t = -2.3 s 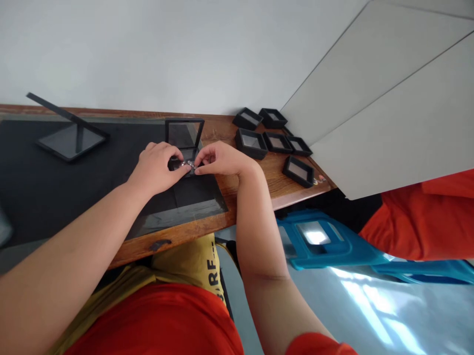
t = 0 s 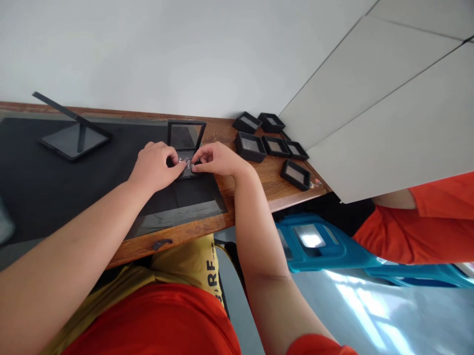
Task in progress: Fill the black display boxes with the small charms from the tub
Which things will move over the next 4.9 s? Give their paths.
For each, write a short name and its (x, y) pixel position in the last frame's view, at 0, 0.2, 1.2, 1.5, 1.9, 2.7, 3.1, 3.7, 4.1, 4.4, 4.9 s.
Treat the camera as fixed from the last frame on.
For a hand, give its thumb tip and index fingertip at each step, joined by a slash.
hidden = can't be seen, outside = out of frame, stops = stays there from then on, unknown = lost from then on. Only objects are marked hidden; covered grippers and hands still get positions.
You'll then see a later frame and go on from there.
left hand: (183, 162)/(175, 167) (178, 164)/(178, 165) (179, 162)/(182, 156) (181, 164)/(183, 157) (182, 165)/(182, 157) (182, 164)/(181, 157) (182, 164)/(181, 156) (181, 161)/(176, 158) (183, 164)/(179, 158) stops

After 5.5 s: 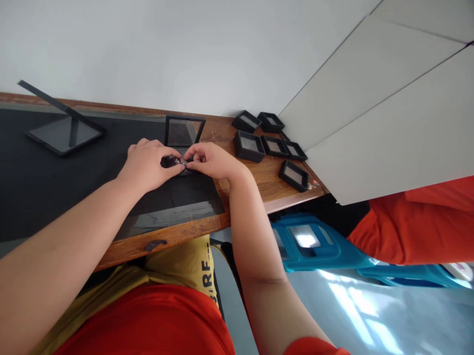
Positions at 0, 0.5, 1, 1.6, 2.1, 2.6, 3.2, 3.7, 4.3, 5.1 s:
small pink and silver beaded charm: (182, 163) (185, 164) (186, 164) (187, 165) (185, 164) (185, 164) (182, 155) (182, 154) (178, 153) (179, 162)
left hand: (182, 165)/(178, 159) (183, 165)/(179, 162) (183, 165)/(182, 163) (183, 165)/(182, 163) (186, 167)/(182, 163) (182, 164)/(179, 163) (180, 148)/(178, 151) (182, 151)/(180, 155) (182, 149)/(181, 155) (184, 165)/(181, 152)
right hand: (188, 166)/(185, 163) (190, 164)/(189, 161) (194, 168)/(190, 161) (190, 170)/(188, 163) (186, 168)/(188, 163) (188, 168)/(188, 163) (186, 156)/(189, 153) (182, 148)/(186, 151) (181, 156)/(179, 146) (203, 148)/(196, 146)

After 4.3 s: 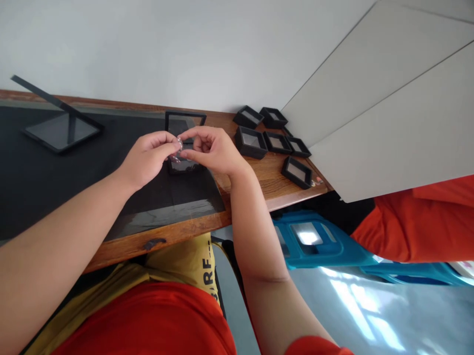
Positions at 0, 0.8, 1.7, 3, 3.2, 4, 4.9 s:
small pink and silver beaded charm: (177, 149) (179, 159) (178, 158) (177, 157) stops
left hand: (180, 146)/(180, 151) (183, 162)/(181, 149) (179, 160)/(177, 150) (177, 156)/(172, 153) stops
right hand: (180, 153)/(178, 142) (203, 144)/(196, 142) (202, 148)/(195, 146) (182, 160)/(188, 157) (182, 160)/(186, 156) stops

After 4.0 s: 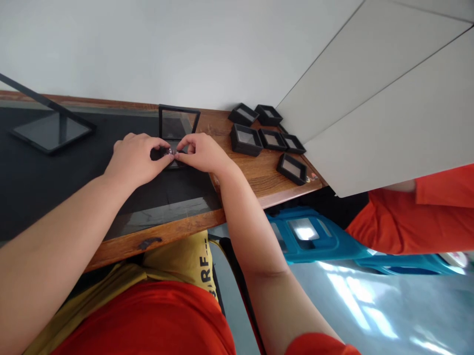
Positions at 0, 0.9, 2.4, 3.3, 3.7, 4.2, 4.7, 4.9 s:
left hand: (172, 154)/(169, 149) (170, 153)/(171, 147) (164, 151)/(166, 149) (166, 152)/(166, 149) (168, 151)/(168, 149) (168, 151)/(167, 147) (166, 150)/(169, 148) (162, 150)/(168, 147)
right hand: (175, 156)/(178, 153) (178, 155)/(180, 152) (176, 154)/(173, 152) (172, 156)/(173, 151) (172, 153)/(174, 154) (178, 150)/(179, 153) (186, 155)/(184, 150) (185, 159)/(183, 154)

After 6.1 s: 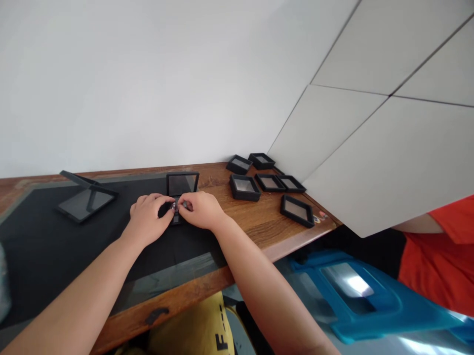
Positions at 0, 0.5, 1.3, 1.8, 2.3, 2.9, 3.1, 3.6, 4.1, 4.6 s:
right hand: (180, 207)/(179, 209) (180, 209)/(180, 210) (178, 207)/(182, 201) (179, 202)/(179, 203) (186, 193)/(183, 196) (182, 201)/(174, 205) (182, 204)/(172, 207) (183, 204)/(170, 200) (191, 204)/(179, 197) (185, 206)/(180, 201)

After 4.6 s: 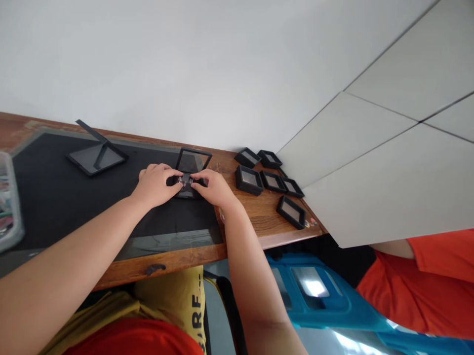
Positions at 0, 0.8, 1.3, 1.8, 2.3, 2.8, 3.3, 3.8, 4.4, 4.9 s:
right hand: (192, 185)/(188, 179) (193, 181)/(188, 182) (189, 186)/(186, 182) (189, 186)/(187, 182) (188, 187)/(187, 183) (191, 180)/(189, 176) (193, 175)/(190, 169) (192, 174)/(188, 167) (192, 185)/(189, 183) (191, 188)/(190, 185)

